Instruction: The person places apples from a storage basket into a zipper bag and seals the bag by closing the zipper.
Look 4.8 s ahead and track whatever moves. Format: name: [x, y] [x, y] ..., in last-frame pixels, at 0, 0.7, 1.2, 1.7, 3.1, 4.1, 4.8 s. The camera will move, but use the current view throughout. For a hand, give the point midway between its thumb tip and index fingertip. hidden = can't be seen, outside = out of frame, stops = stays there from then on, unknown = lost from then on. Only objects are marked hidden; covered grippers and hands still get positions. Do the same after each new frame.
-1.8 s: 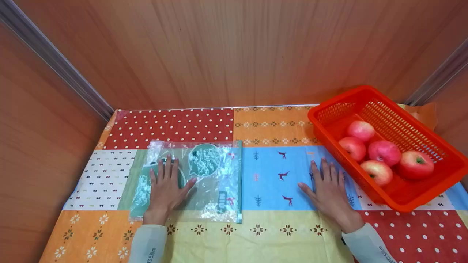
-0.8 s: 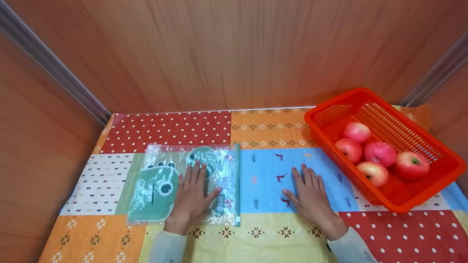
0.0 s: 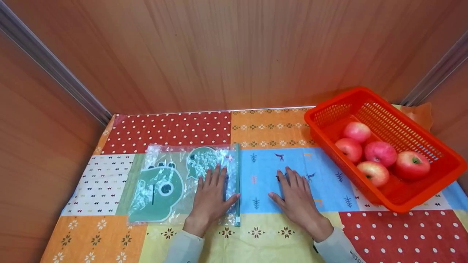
clear zipper bag with green dinosaur print: [186, 184] [186, 184] [186, 184] [186, 184] [192, 183] [200, 183] [206, 183]
left hand: [229, 182] [235, 181] [238, 183] [238, 184] [233, 185] [243, 187] [245, 181]
right hand: [271, 183] [261, 185] [256, 187] [253, 188] [247, 186] [249, 184] [254, 183]

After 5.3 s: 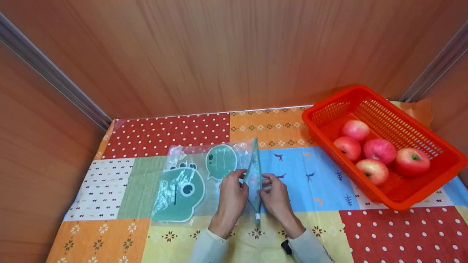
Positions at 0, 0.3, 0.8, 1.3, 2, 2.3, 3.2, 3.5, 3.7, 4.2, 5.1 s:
clear zipper bag with green dinosaur print: [208, 183] [210, 183] [213, 181] [218, 179] [222, 178] stops
left hand: [243, 178] [243, 175] [242, 171] [243, 167] [251, 171] stops
right hand: [257, 183] [259, 182] [263, 181] [268, 179] [272, 177] [279, 172] [311, 164] [323, 161] [331, 159] [350, 158] [368, 163]

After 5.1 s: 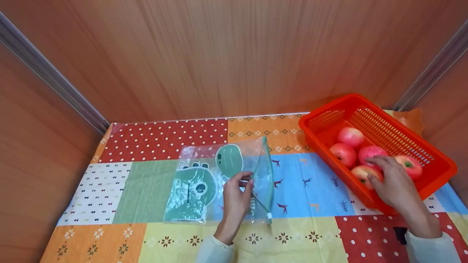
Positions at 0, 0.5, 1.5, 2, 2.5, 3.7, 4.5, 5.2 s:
yellow-red apple: [366, 178] [366, 177] [366, 177] [366, 177] [372, 176] [369, 163] [341, 165] [312, 172]
right hand: [363, 169] [365, 176] [358, 178] [360, 177] [369, 177] [367, 168] [341, 168] [310, 175]

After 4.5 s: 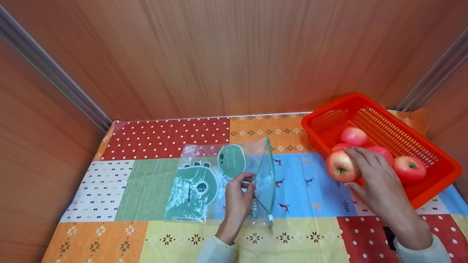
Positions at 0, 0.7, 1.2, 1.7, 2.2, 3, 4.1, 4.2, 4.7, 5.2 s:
yellow-red apple: [344, 166] [315, 172] [295, 176] [281, 179] [275, 181] [270, 181] [264, 181] [263, 181] [259, 180] [258, 179]
right hand: [343, 168] [312, 175] [292, 178] [278, 181] [270, 182] [265, 182] [261, 182] [260, 182] [256, 182] [255, 181]

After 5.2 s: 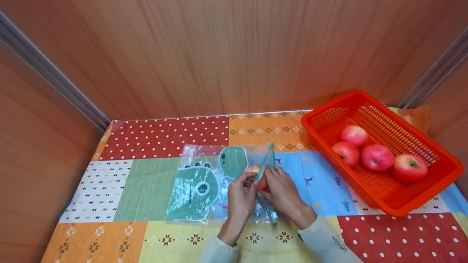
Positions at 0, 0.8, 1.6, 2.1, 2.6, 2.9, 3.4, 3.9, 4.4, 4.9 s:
right hand: [255, 180] [258, 179] [263, 176] [273, 175] [297, 171] [311, 167] [340, 156] [355, 153] stops

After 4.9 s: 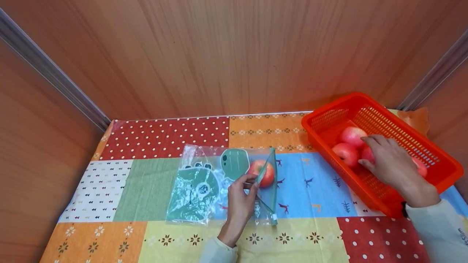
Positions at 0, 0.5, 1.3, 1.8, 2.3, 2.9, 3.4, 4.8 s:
red apple: [346, 155] [346, 155] [346, 155] [346, 155] [346, 155] [346, 156] [350, 157] [356, 151]
right hand: [357, 153] [353, 153] [346, 154] [339, 156] [337, 157] [338, 159] [343, 159] [354, 152]

